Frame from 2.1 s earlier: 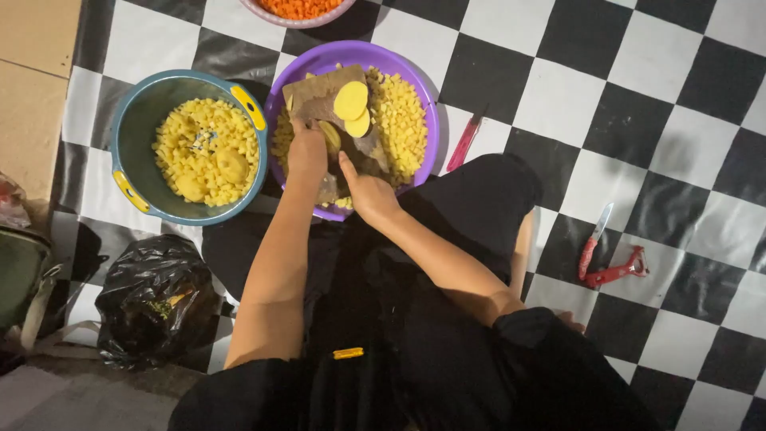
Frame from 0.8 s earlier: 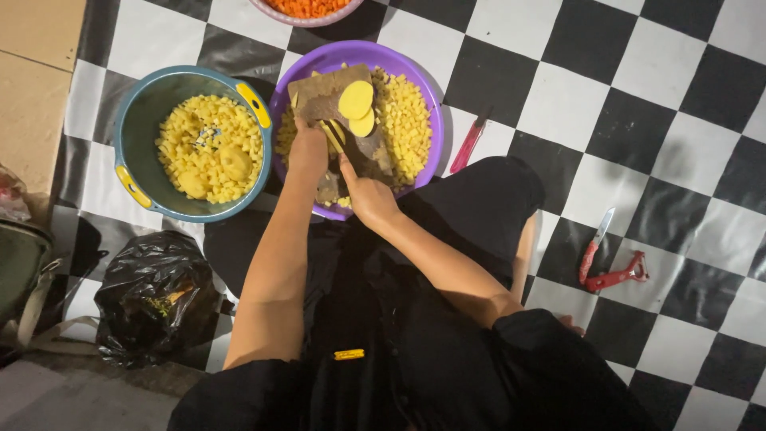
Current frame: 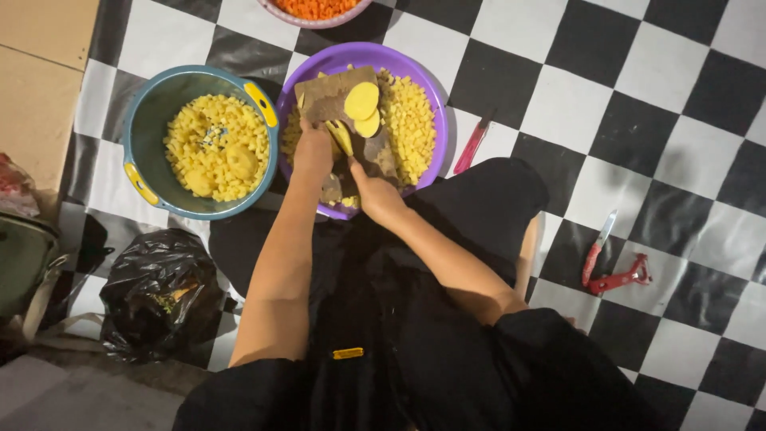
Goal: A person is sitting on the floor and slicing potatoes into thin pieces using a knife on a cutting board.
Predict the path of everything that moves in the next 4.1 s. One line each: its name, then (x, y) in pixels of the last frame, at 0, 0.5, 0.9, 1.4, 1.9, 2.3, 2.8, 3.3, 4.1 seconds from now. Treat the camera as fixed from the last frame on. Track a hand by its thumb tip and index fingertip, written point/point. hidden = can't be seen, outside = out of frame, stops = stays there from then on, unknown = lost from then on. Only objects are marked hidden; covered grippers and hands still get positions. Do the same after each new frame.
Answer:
left hand: (320, 150)/(317, 127) (319, 149)/(314, 140) (319, 148)/(318, 129) (329, 158)/(310, 121) (319, 139)/(318, 149) (321, 143)/(319, 144) (322, 144)/(323, 142) stops

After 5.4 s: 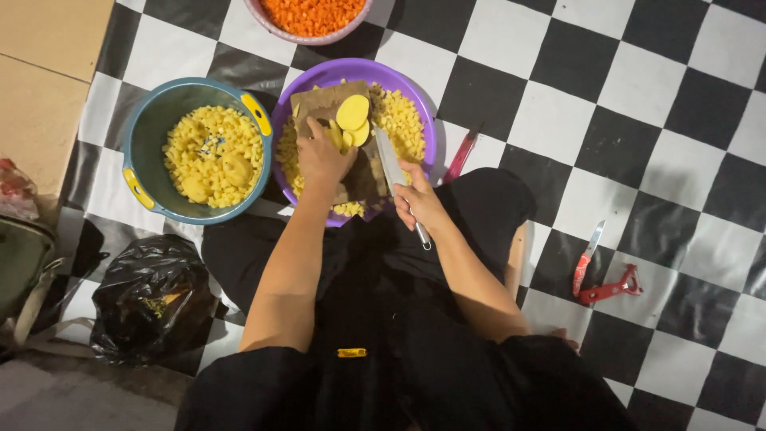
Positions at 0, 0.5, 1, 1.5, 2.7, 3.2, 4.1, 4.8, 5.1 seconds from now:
large steel kitchen knife: (395, 175) (395, 174) (388, 178) (373, 188) (356, 148) (349, 153) (338, 143) (338, 147) (348, 159)
left hand: (357, 150)/(307, 121) (344, 140)/(304, 119) (343, 139)/(308, 116) (335, 151)/(312, 116) (336, 164)/(310, 137) stops
right hand: (399, 186)/(398, 161) (400, 186)/(401, 161) (393, 191)/(393, 165) (381, 202)/(374, 176) (382, 181)/(362, 153) (376, 184)/(358, 155) (363, 181)/(346, 151) (360, 182)/(343, 153) (373, 190)/(356, 163)

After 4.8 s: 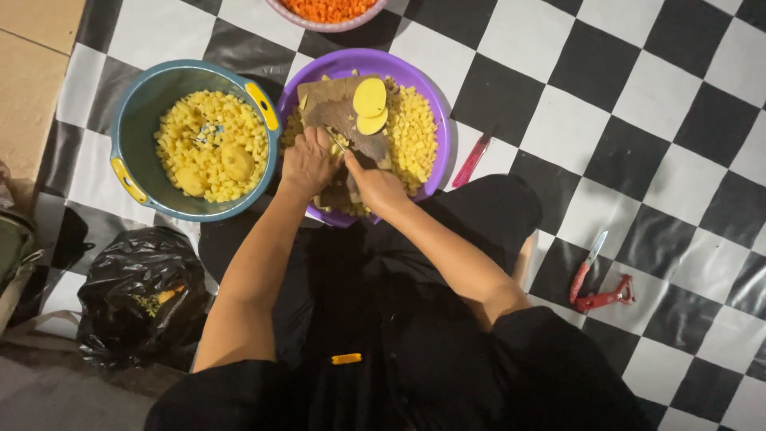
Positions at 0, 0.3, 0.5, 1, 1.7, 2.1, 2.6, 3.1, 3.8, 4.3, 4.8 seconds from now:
large steel kitchen knife: (345, 146) (355, 159) (354, 157) (345, 154) (356, 161) (342, 159) (338, 153) (355, 169) (339, 157) (352, 169) (340, 162)
left hand: (339, 160)/(317, 134) (338, 161)/(316, 132) (344, 167)/(310, 124) (337, 161)/(315, 137) (338, 169)/(311, 137) (335, 164)/(312, 136) (331, 158)/(315, 132) (336, 170)/(308, 138) (330, 159)/(313, 142) (323, 150)/(315, 145) (328, 163)/(312, 142)
right hand: (366, 184)/(350, 152) (380, 193)/(363, 163) (382, 193)/(366, 164) (374, 193)/(355, 160) (383, 199)/(367, 169) (369, 193)/(351, 161) (361, 186)/(342, 155) (380, 202)/(366, 177) (366, 197)/(345, 161) (378, 205)/(363, 177) (366, 197)/(347, 167)

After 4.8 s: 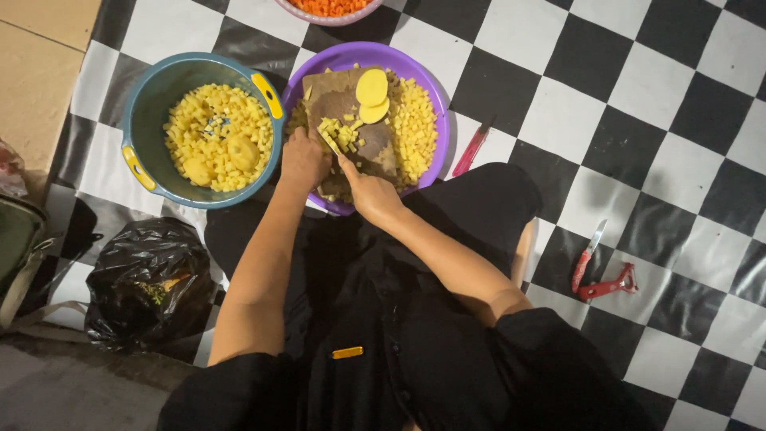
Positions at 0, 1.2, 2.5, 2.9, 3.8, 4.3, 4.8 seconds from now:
left hand: (326, 157)/(310, 136) (327, 158)/(310, 133) (326, 158)/(316, 141) (329, 162)/(314, 143) (325, 159)/(317, 145) (316, 153)/(317, 156) (317, 150)/(319, 153)
right hand: (363, 186)/(344, 157) (367, 186)/(356, 161) (373, 190)/(360, 164) (366, 186)/(350, 160) (373, 191)/(357, 165) (360, 193)/(340, 162) (367, 196)/(348, 166)

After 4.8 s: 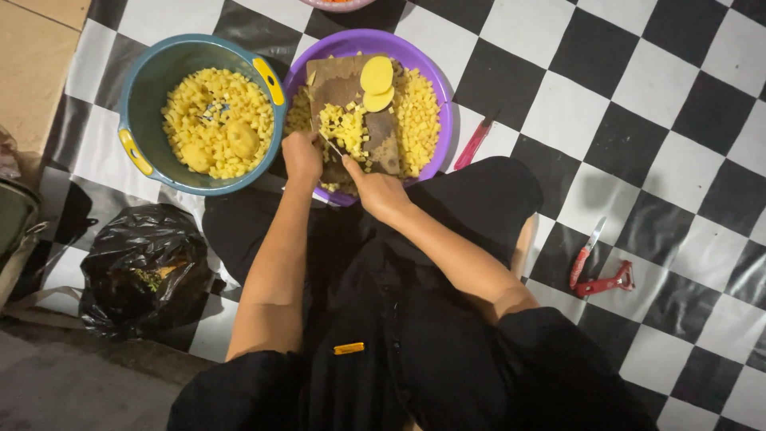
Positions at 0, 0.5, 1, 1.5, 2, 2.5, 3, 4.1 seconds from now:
large steel kitchen knife: (339, 152) (343, 157) (351, 166) (360, 135) (379, 161) (397, 125) (385, 114) (375, 110)
potato slices cut into strips and cubes: (342, 128) (341, 128) (341, 129) (337, 132) (350, 152) stops
stack of round potato slices: (377, 81) (377, 81) (377, 81) (377, 81) (373, 66) (359, 92) (359, 96) (360, 101)
left hand: (318, 139)/(320, 142) (312, 141)/(316, 145) (313, 143)/(315, 147) (309, 139)/(309, 134) (391, 111)/(371, 63) (357, 90)/(344, 91) (372, 121)/(338, 74) (356, 122)/(344, 84)
right hand: (368, 188)/(350, 157) (373, 191)/(353, 161) (378, 199)/(360, 173) (385, 172)/(370, 140) (391, 195)/(385, 168) (404, 151)/(401, 120) (390, 145)/(387, 109) (394, 150)/(380, 117)

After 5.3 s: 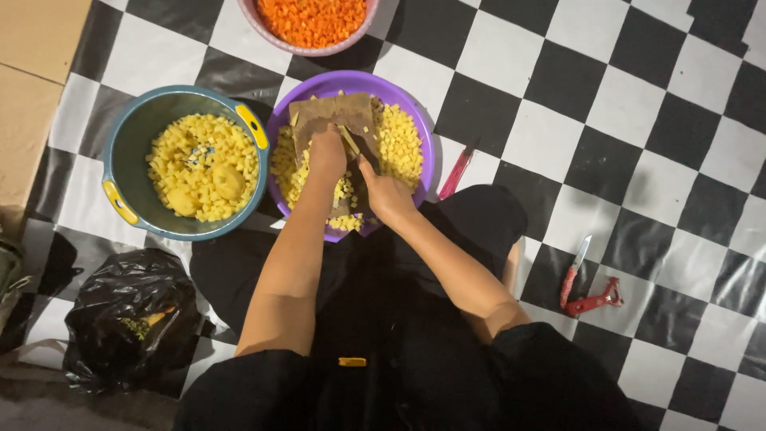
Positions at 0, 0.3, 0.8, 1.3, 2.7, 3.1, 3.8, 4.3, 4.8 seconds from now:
large steel kitchen knife: (358, 152) (359, 150) (359, 154) (354, 153) (355, 162) (363, 172) (352, 165) (366, 185) (387, 163)
left hand: (335, 143)/(328, 126) (332, 150)/(327, 123) (331, 147)/(326, 133) (333, 148)/(329, 133) (339, 148)/(333, 142) (342, 145)/(337, 132) (331, 145)/(335, 142) (332, 147)/(329, 136) (337, 145)/(331, 145)
right hand: (378, 188)/(365, 159) (373, 181)/(361, 152) (377, 188)/(366, 162) (370, 187)/(359, 158) (372, 197)/(360, 161) (384, 209)/(372, 179) (365, 200)/(356, 167) (388, 218)/(375, 195) (403, 196)/(398, 169)

